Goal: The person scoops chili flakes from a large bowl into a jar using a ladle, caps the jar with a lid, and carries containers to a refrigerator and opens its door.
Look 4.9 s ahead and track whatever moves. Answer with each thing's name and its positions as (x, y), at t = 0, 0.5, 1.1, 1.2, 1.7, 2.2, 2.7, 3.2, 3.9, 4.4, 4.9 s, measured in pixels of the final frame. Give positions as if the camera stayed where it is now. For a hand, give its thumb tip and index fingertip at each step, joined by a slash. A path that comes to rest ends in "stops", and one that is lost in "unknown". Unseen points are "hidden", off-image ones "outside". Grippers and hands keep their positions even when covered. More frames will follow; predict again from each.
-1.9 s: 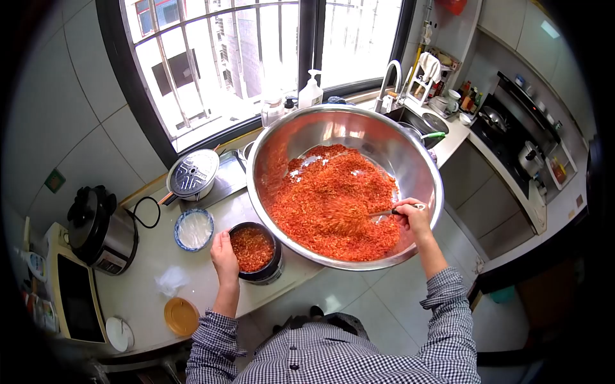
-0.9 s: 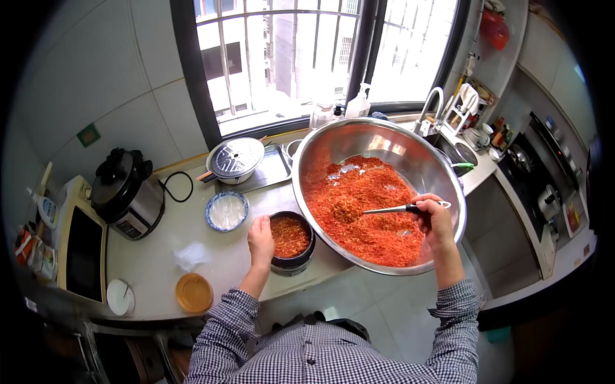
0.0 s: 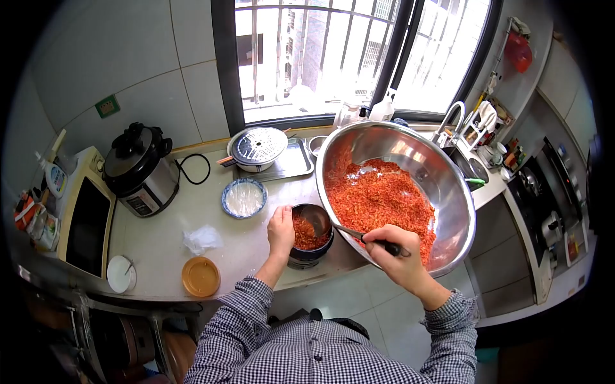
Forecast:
steel ladle with black handle: (352, 232) (347, 225) (348, 232) (338, 238) (402, 215) (413, 228) (411, 224) (372, 222) (346, 236) (356, 235) (404, 213)
right hand: (371, 245)/(367, 238) (367, 220)/(364, 220) (361, 247)/(360, 241) (355, 271)/(356, 265) (419, 232)/(419, 226) (427, 224)/(425, 225) (438, 222)/(436, 222) (405, 217)/(402, 216) (372, 234)/(370, 235) (379, 238)/(379, 238) (411, 219)/(411, 215)

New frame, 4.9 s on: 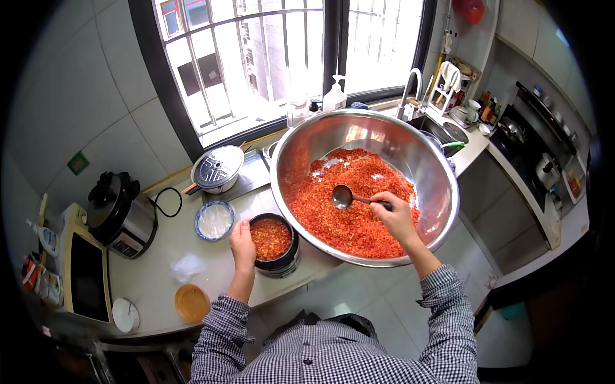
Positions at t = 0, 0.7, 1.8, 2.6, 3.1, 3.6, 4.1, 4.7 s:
steel ladle with black handle: (364, 201) (380, 210) (298, 241) (306, 236) (302, 234) (304, 232) (292, 237) (353, 217)
right hand: (373, 205)/(373, 202) (400, 200)/(398, 202) (321, 255)/(315, 249) (331, 247)/(327, 241) (324, 220)/(324, 224) (326, 218)/(326, 223) (316, 225)/(315, 230) (393, 202)/(386, 209)

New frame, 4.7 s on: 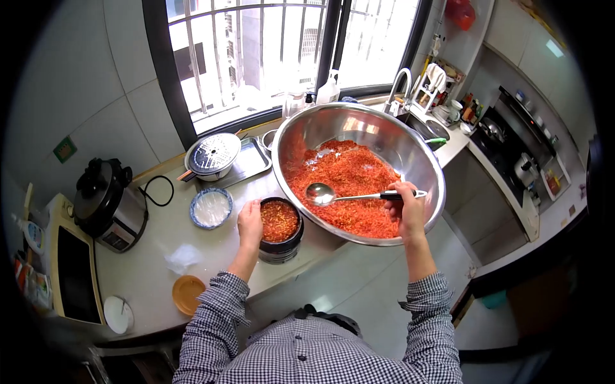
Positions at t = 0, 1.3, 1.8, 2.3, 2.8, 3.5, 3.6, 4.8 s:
steel ladle with black handle: (363, 197) (376, 189) (308, 224) (318, 217) (321, 212) (367, 214) (369, 213) (317, 213)
right hand: (399, 183)/(393, 190) (406, 178)/(401, 180) (332, 238)/(327, 231) (347, 210)/(344, 211) (350, 200)/(347, 203) (379, 212)/(376, 213) (383, 207)/(381, 208) (344, 211)/(341, 208)

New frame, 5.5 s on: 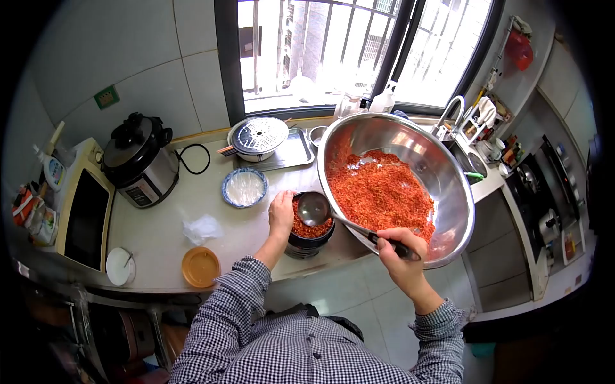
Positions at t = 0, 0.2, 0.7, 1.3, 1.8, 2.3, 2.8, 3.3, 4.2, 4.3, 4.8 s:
steel ladle with black handle: (355, 228) (348, 229) (352, 225) (351, 219) (356, 223) (346, 216) (355, 225) (405, 203) (405, 210) (406, 210) (412, 200)
left hand: (288, 192)/(293, 194) (288, 191)/(293, 193) (288, 192)/(294, 194) (288, 192)/(293, 194) (292, 192)/(294, 196) (287, 191)/(294, 193) (287, 191)/(293, 193) (288, 192)/(292, 194) (262, 183)/(283, 181) (255, 186)/(277, 180) (276, 181)/(287, 177)
right hand: (379, 241)/(380, 235) (374, 229)/(374, 227) (380, 221)/(377, 225) (383, 211)/(381, 217) (387, 214)/(385, 220) (370, 208)/(369, 214) (381, 219)/(380, 226) (435, 203)/(432, 204) (428, 208)/(425, 206) (431, 208)/(428, 205) (445, 196)/(440, 195)

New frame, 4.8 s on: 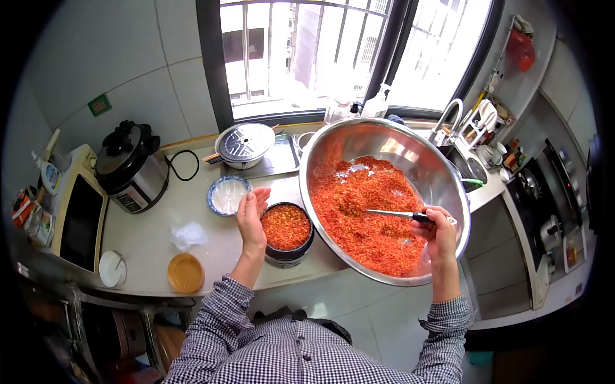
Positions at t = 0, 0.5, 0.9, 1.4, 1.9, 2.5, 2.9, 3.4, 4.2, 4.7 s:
steel ladle with black handle: (394, 214) (324, 231) (321, 237) (331, 228) (343, 228) (389, 233) (376, 240) (395, 233) (323, 243) (326, 239)
left hand: (249, 193)/(262, 189) (254, 194)/(269, 193) (254, 193)/(271, 194) (262, 203)/(277, 201) (260, 202)/(275, 201) (266, 201)/(277, 199) (265, 201)/(277, 201) (261, 202)/(276, 202) stops
right hand: (431, 211)/(426, 209) (343, 249)/(341, 243) (332, 285)/(326, 277) (361, 220)/(355, 222) (375, 219)/(368, 220) (419, 236)/(414, 237) (391, 245)/(390, 244) (429, 235)/(426, 232) (337, 279)/(334, 273) (341, 287)/(339, 282)

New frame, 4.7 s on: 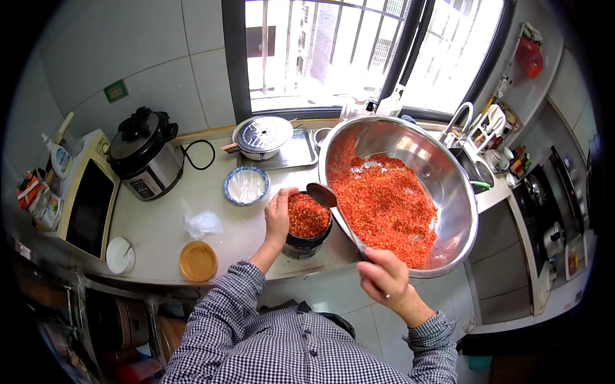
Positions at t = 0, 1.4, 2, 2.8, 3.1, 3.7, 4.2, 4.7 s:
steel ladle with black handle: (347, 227) (362, 225) (406, 224) (390, 242) stops
left hand: (282, 189)/(295, 191) (303, 219)/(302, 201) (317, 240)/(312, 214) (390, 166)/(403, 173) (345, 131)/(343, 127) (287, 265)/(289, 261) (279, 260)/(281, 258) (365, 191)/(375, 179)
right hand: (363, 271)/(364, 264) (403, 222)/(397, 221) (424, 235)/(424, 233) (402, 192)/(398, 173) (449, 193)/(444, 190) (335, 271)/(336, 259) (308, 269)/(310, 268) (316, 264)/(319, 263)

